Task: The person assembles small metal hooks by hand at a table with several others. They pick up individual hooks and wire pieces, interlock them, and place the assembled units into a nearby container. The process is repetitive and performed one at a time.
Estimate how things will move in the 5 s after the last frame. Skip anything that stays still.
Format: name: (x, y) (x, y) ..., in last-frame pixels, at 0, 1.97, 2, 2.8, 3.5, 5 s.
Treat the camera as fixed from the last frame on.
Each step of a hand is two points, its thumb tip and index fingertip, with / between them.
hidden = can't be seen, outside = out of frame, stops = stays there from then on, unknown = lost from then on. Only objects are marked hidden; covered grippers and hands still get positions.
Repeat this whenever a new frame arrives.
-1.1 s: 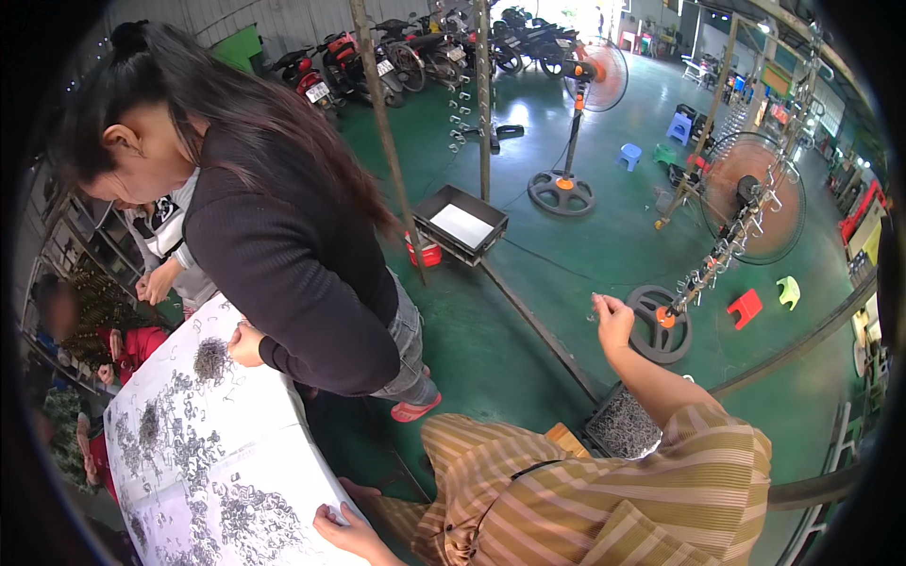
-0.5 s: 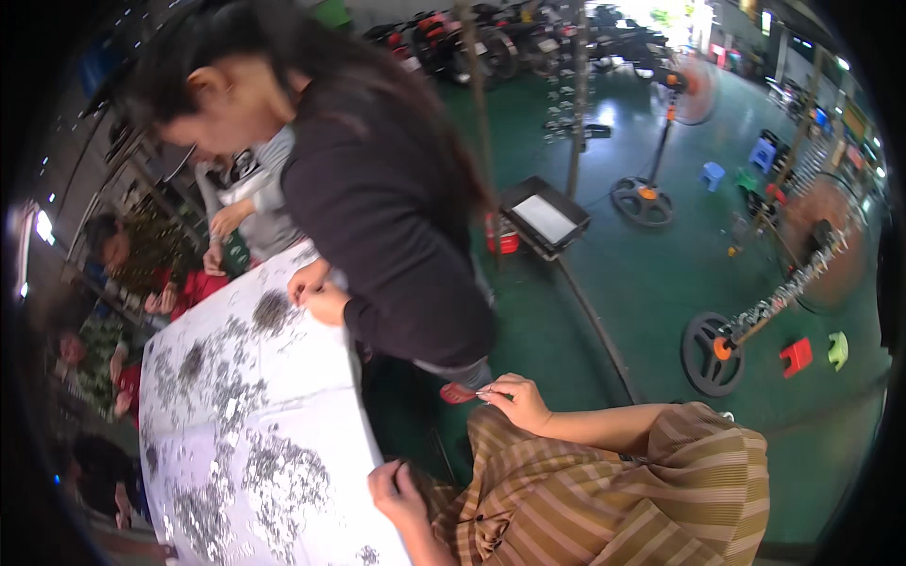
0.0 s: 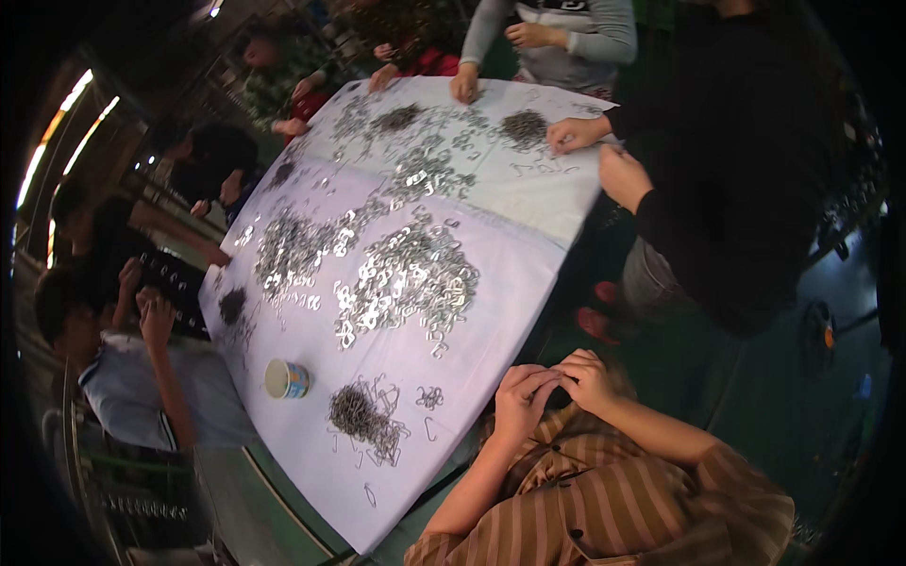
chain of linked metal hooks: (552, 372) (524, 357) (525, 359) (539, 366) (536, 370) (526, 377)
left hand: (554, 383)/(555, 374) (522, 364)/(517, 362) (523, 365)/(517, 363) (449, 300)/(411, 287) (382, 374)/(381, 374) (521, 382)/(515, 378)
right hand: (554, 380)/(554, 373) (529, 350)/(527, 346) (529, 351)/(527, 347) (556, 357)/(554, 352) (555, 367)/(551, 363) (535, 377)/(532, 373)

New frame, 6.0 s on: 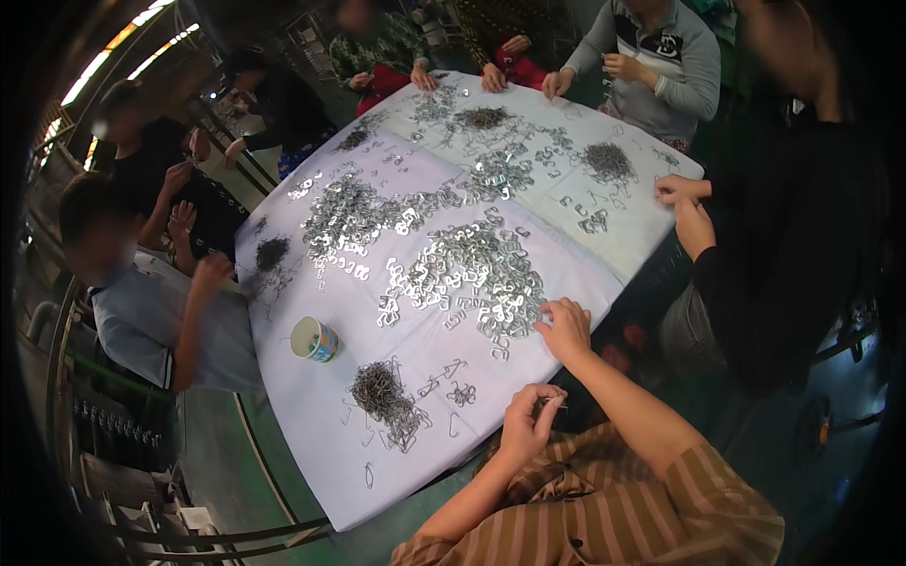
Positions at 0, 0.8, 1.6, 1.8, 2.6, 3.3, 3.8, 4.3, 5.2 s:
chain of linked metal hooks: (559, 406) (560, 378) (561, 387) (556, 387) (552, 392) (549, 390) (553, 393) (560, 405) (563, 411)
bent wire link: (453, 368) (453, 368) (453, 368) (453, 368) (494, 375) (538, 382) hidden hidden hidden
left hand: (557, 399)/(555, 397) (561, 390)/(556, 387) (560, 396)/(556, 392) (559, 398)/(556, 392) (449, 360)/(446, 360) (539, 394)/(534, 390) (548, 393)/(546, 389) (550, 400)/(548, 398) (560, 402)/(557, 400)
right hand: (537, 325)/(542, 315) (569, 375)/(567, 368) (572, 385)/(569, 379) (572, 386)/(570, 380) (571, 391)/(570, 386) (566, 392)/(565, 370) (562, 399)/(559, 378) (528, 335)/(534, 328) (541, 323)/(542, 323)

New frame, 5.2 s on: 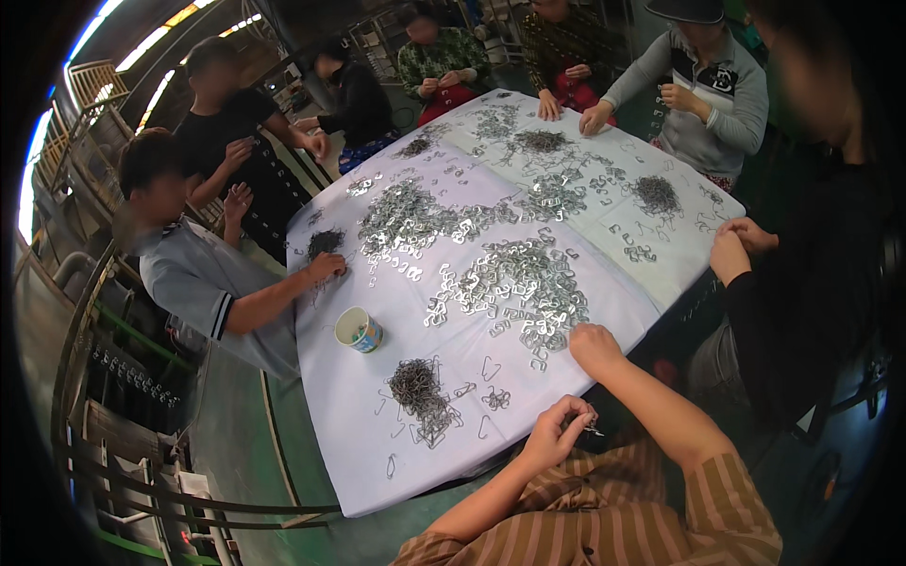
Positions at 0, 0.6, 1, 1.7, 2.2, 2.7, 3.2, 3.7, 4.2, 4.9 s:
chain of linked metal hooks: (590, 426) (589, 396) (584, 397) (582, 412) (577, 412) (576, 409) (581, 403) (579, 406) (579, 412) (586, 422)
flat silver hook: (573, 331) (581, 383) (579, 391) hidden hidden hidden hidden hidden hidden hidden
bent wire link: (490, 369) (490, 369) (490, 369) (490, 369) (494, 370) (529, 382) (575, 397) hidden hidden hidden
left hand: (589, 417)/(586, 416) (580, 402)/(578, 399) (580, 410)/(577, 405) (575, 411)/(572, 403) (488, 368)/(487, 366) (477, 363)/(473, 364) (572, 402)/(567, 399) (575, 400)/(571, 399) (572, 402)/(569, 400) (576, 413)/(575, 410)
right hand: (580, 343)/(580, 343) (595, 382)/(593, 380) (595, 392)/(596, 391) (598, 409)/(597, 406) (592, 414)/(592, 407) (591, 410)/(590, 404) (590, 406)/(591, 401) (588, 408)/(589, 403) (589, 407)/(590, 402) (565, 346)/(562, 344)

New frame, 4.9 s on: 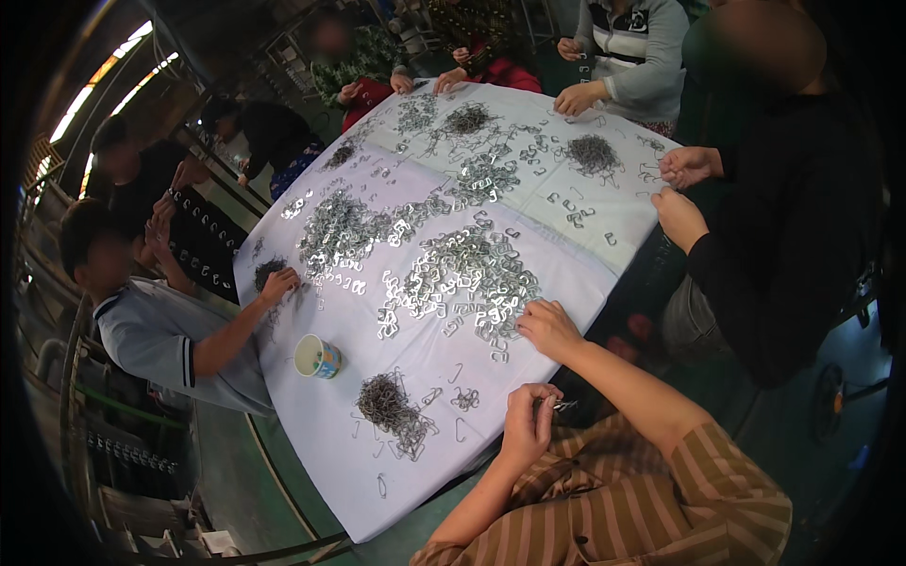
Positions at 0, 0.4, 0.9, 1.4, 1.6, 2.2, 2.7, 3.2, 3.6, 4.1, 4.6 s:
chain of linked metal hooks: (561, 405) (560, 397) (551, 389) (552, 377) (552, 380) (551, 380) (553, 380) (554, 386) (555, 383) (553, 395) (566, 401)
flat silver hook: hidden hidden (528, 333) (541, 366) (542, 367) (545, 373) hidden hidden hidden hidden hidden
bent wire link: (456, 374) (456, 374) (456, 374) (456, 374) (456, 374) (456, 374) (462, 371) (478, 368) (549, 375) hidden hidden
left hand: (548, 398)/(546, 395) (553, 398)/(552, 395) (543, 387)/(542, 386) (549, 386)/(544, 382) (552, 386)/(546, 382) (553, 389)/(546, 385) (459, 373)/(460, 371) (483, 362)/(483, 365) (550, 380)/(548, 377) (541, 385)/(541, 383) (552, 394)/(551, 390)
right hand: (524, 329)/(521, 327) (523, 323)/(525, 323) (540, 333)/(540, 330) (555, 370)/(559, 369) (556, 369)/(561, 368) (559, 376)/(563, 374) (567, 375)/(569, 371) (565, 377)/(566, 373) (562, 380)/(564, 377) (558, 355)/(552, 347) (525, 329)/(527, 325)

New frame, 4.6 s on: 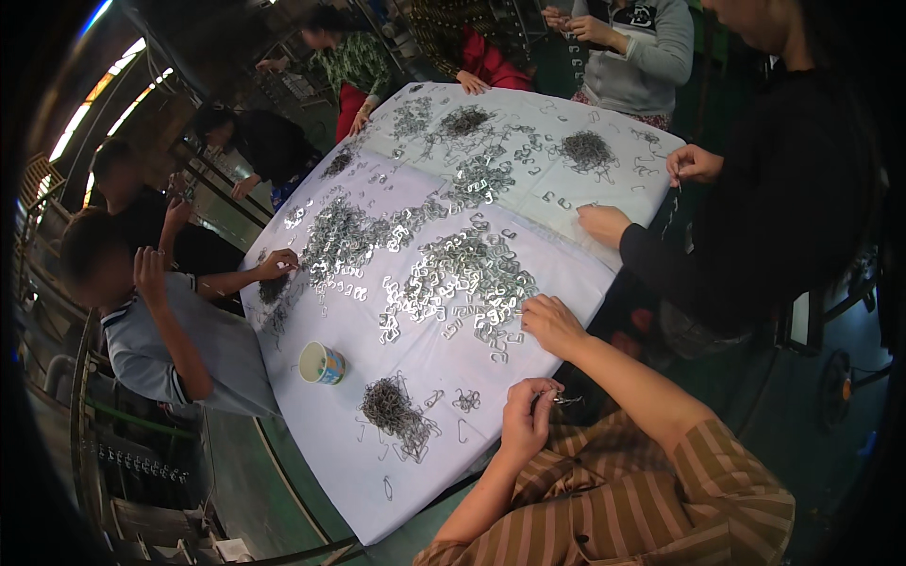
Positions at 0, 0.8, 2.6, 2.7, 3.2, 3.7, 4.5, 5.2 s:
chain of linked metal hooks: (565, 400) (552, 387) (563, 397) (562, 398) (558, 387) (551, 398) stops
left hand: (551, 394)/(549, 389) (552, 388)/(546, 385) (517, 352)/(523, 337) (516, 350)/(522, 335) (420, 389)/(419, 386) (439, 390)/(439, 388) (508, 388)/(503, 387) (538, 393)/(536, 391)
right hand: (524, 329)/(526, 326) (548, 371)/(546, 366) (569, 385)/(568, 379) (569, 386)/(568, 379) (567, 390)/(566, 384) (560, 397)/(559, 389) (549, 400)/(549, 390) (557, 395)/(553, 381)

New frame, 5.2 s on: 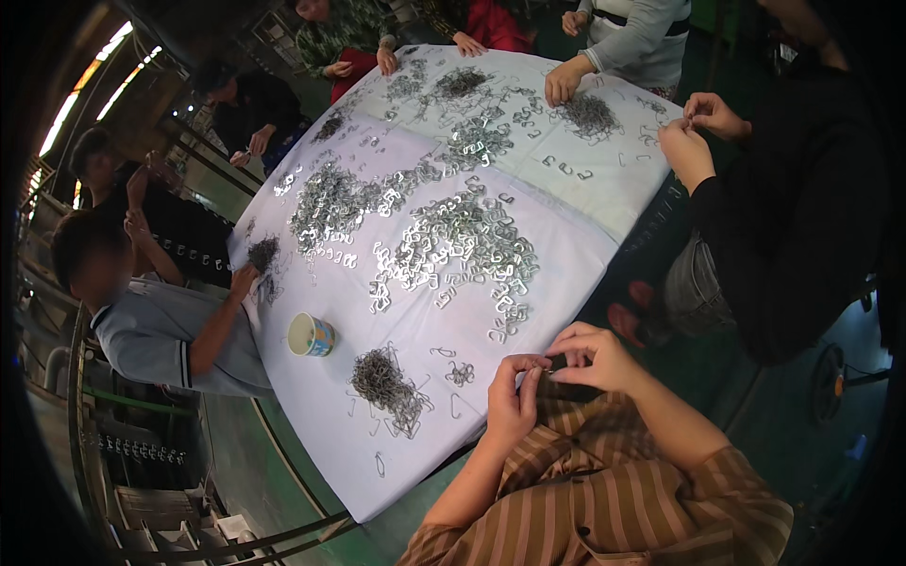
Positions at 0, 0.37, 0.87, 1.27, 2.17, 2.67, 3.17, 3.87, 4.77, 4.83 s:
chain of linked metal hooks: (546, 372) (552, 376) (557, 373) (549, 372) (541, 354) (543, 359) (545, 366) (537, 362) (563, 360) (562, 364)
flat silver hook: hidden (516, 309) (519, 306) (522, 310) (535, 348) hidden hidden hidden hidden hidden
left hand: (536, 369)/(534, 366) (538, 373)/(538, 372) (538, 369)/(537, 367) (537, 368)/(536, 367) (541, 367)/(537, 361) (435, 354)/(436, 352) (449, 358)/(447, 358) (529, 362)/(524, 365) (553, 361)/(551, 355) (554, 361)/(552, 355)
right hand: (556, 371)/(552, 356) (524, 312)/(522, 301) (526, 306)/(526, 304) (526, 309)/(533, 310) (552, 354)/(553, 350) (559, 360)/(559, 354) (561, 359)/(560, 354) (550, 362)/(551, 356) (567, 359)/(567, 355) (570, 356)/(569, 353)

